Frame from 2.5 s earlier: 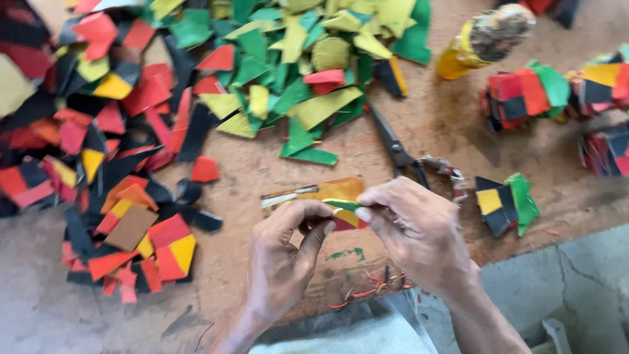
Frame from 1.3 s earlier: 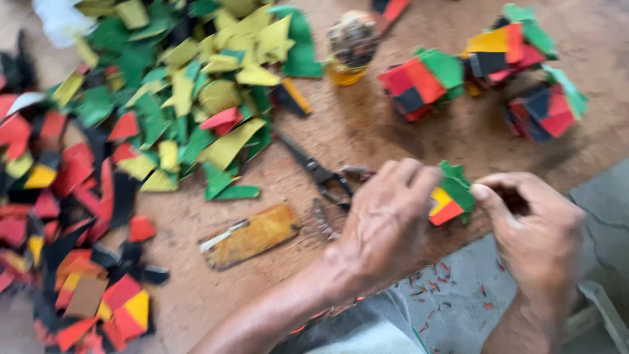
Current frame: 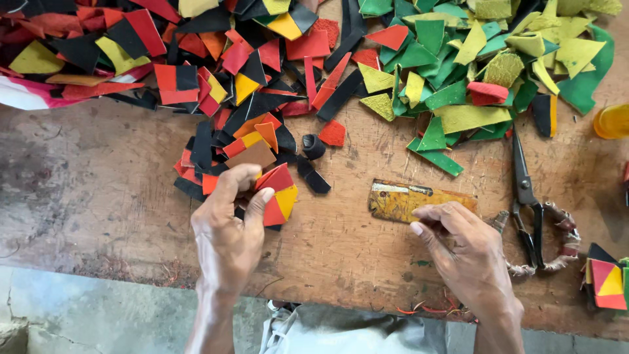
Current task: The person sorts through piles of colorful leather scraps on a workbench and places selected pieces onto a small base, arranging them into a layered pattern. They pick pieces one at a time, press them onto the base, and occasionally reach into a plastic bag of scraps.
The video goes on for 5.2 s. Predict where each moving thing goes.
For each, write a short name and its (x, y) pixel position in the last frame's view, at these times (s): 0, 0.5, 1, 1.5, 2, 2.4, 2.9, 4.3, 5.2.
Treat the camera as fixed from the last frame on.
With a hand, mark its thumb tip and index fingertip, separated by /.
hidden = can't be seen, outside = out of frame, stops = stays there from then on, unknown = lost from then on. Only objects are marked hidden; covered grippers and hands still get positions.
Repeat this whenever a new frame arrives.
red and yellow leather patchwork: (278, 194) (285, 191) (293, 205) (413, 186) (417, 194) (420, 195) (423, 198) (424, 211) (424, 204)
left hand: (271, 191)/(255, 169) (289, 195)/(274, 184) (287, 197)/(285, 202) (393, 210)/(385, 151) (402, 231)/(417, 152) (413, 240)/(416, 151) (398, 230)/(426, 158) (394, 224)/(414, 158) (380, 204)/(401, 183)
right hand: (415, 227)/(421, 213) (409, 220)/(415, 206) (409, 220)/(415, 207) (453, 217)/(458, 200) (442, 228)/(459, 203) (441, 227)/(457, 200) (438, 227)/(455, 199) (443, 236)/(457, 215) (442, 230)/(456, 207)

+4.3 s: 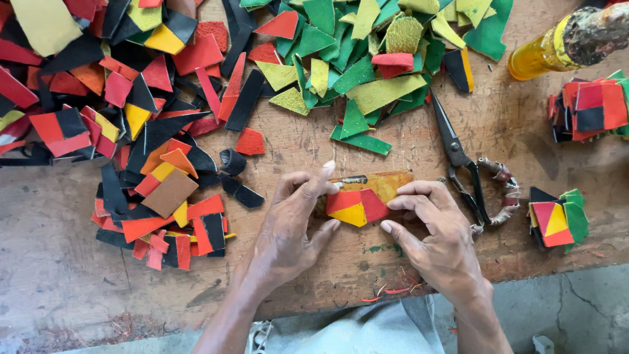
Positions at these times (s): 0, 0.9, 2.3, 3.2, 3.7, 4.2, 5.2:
red and yellow leather patchwork: (357, 207) (357, 200) (361, 199) (359, 216) (344, 164) (357, 157) (356, 154)
scissors with wrapped handles: (456, 153) (456, 153) (456, 153) (461, 165) (433, 212) (385, 213) (378, 205)
left hand: (333, 226)/(330, 159) (314, 210)/(326, 186) (319, 201)/(314, 169) (362, 230)/(340, 228) (354, 183)/(351, 165) (369, 175)/(363, 141) (369, 166)/(366, 133)
right hand: (385, 226)/(393, 203) (384, 219)/(392, 194) (412, 209)/(423, 192) (462, 216)/(482, 191) (416, 250)/(419, 251) (364, 257)/(359, 225) (358, 226)/(363, 234)

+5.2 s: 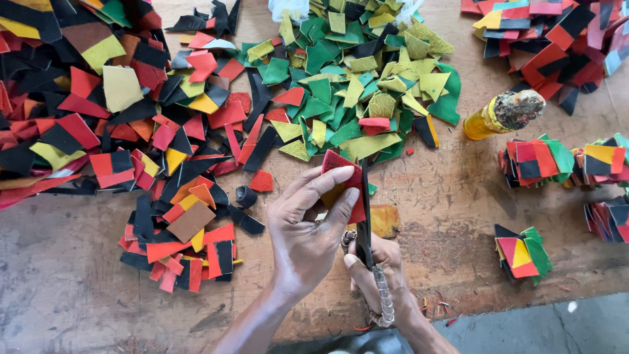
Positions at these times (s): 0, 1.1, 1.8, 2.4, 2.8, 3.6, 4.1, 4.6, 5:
red and yellow leather patchwork: (343, 185) (349, 194) (358, 230) (344, 237) (344, 236) (344, 242) stops
scissors with wrapped handles: (365, 236) (380, 228) (434, 194) stops
left hand: (352, 195)/(350, 170) (356, 207)/(341, 168) (336, 251)/(339, 192) (307, 228)/(318, 204) (308, 226)/(316, 205) (307, 226)/(315, 206) (306, 225)/(314, 206) (299, 221)/(304, 198) (295, 210)/(294, 187)
right hand: (348, 254)/(352, 262) (363, 240)/(366, 252) (402, 249)/(414, 206) (356, 257)/(359, 219) (356, 258)/(358, 222) (358, 264)/(361, 217) (372, 262)/(376, 214) (371, 211)/(351, 190) (373, 161)/(364, 150)

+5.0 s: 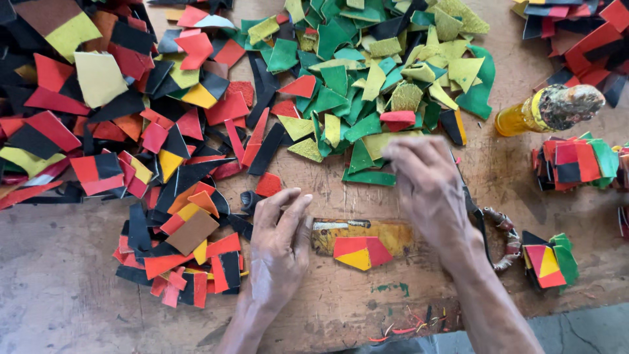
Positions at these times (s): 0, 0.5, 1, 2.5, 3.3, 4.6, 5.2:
red and yellow leather patchwork: (361, 252) (361, 252) (361, 252) (361, 252) (361, 252) (370, 248) (373, 250)
long green leather scrap: hidden (384, 171) (347, 201) (389, 146) (389, 146) (389, 146) hidden
small green leather scrap: hidden hidden hidden (362, 106) (324, 221) (357, 228) hidden
left hand: (308, 219)/(307, 195) (308, 218)/(308, 196) (332, 235)/(330, 198) (317, 220)/(313, 196) (315, 227)/(304, 209) (351, 290)/(361, 251) (349, 274)/(363, 247)
right hand: (396, 163)/(386, 151) (397, 168)/(400, 155) (362, 214)/(359, 198) (375, 92)/(376, 85) (324, 220)/(328, 202) (366, 222)/(357, 213) (318, 53)/(347, 16)

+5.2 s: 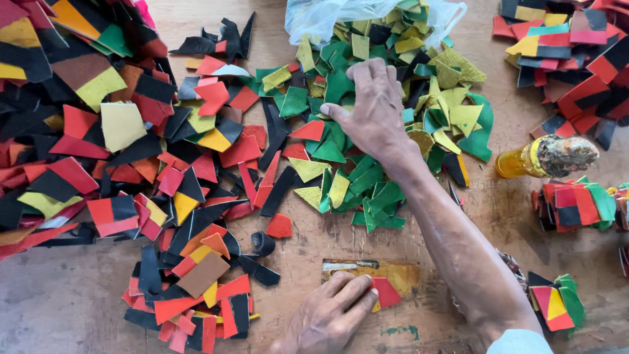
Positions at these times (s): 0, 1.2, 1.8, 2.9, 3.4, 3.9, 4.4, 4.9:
dark green leather scrap: hidden hidden hidden hidden hidden (327, 69) (388, 166) (380, 166)
left hand: (357, 318)/(371, 291) (362, 314)/(372, 294) (360, 313)/(371, 292) (354, 219)/(354, 214) (335, 88)/(325, 73) (315, 73)/(320, 55) (388, 164)/(387, 149) (372, 160)/(364, 156)
right hand: (326, 101)/(354, 70) (404, 172)/(407, 144) (327, 97)/(323, 73) (366, 210)/(366, 198) (398, 160)/(397, 169) (395, 166)/(395, 159) (394, 169)/(392, 159) (393, 173)/(388, 161)

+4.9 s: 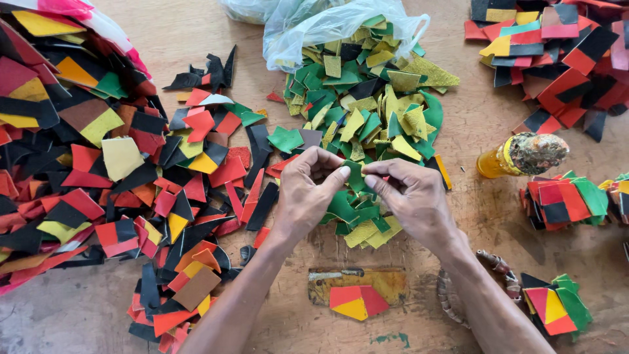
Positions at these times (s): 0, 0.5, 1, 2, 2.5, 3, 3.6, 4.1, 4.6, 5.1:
dark green leather scrap: (355, 175) (339, 163) (339, 163) hidden hidden hidden hidden hidden hidden hidden
black and green leather piece: hidden hidden hidden (342, 177) (322, 163) (189, 183) stops
rectangular green leather scrap: hidden hidden hidden hidden hidden hidden hidden (333, 144) (345, 182) (359, 263)
translucent plastic bag: (324, 22) (324, 22) (317, 4) (264, 90) (264, 90) (264, 90) (264, 90) (264, 90) (264, 90) hidden
left hand: (346, 170)/(340, 167) (331, 159)/(336, 150) (331, 159)/(336, 149) (307, 162)/(312, 146) (311, 171)/(313, 161) (291, 230)/(288, 198) (329, 230)/(332, 214) (325, 238)/(334, 216) (333, 226)/(320, 198) (331, 284)/(331, 266)
right hand: (367, 181)/(363, 170) (346, 71)/(351, 28) (341, 54)/(348, 16) (395, 169)/(395, 134) (378, 202)/(374, 182) (350, 220)/(360, 186) (401, 187)/(401, 178) (336, 162)/(345, 135) (350, 195)/(351, 175) (372, 258)/(364, 254)

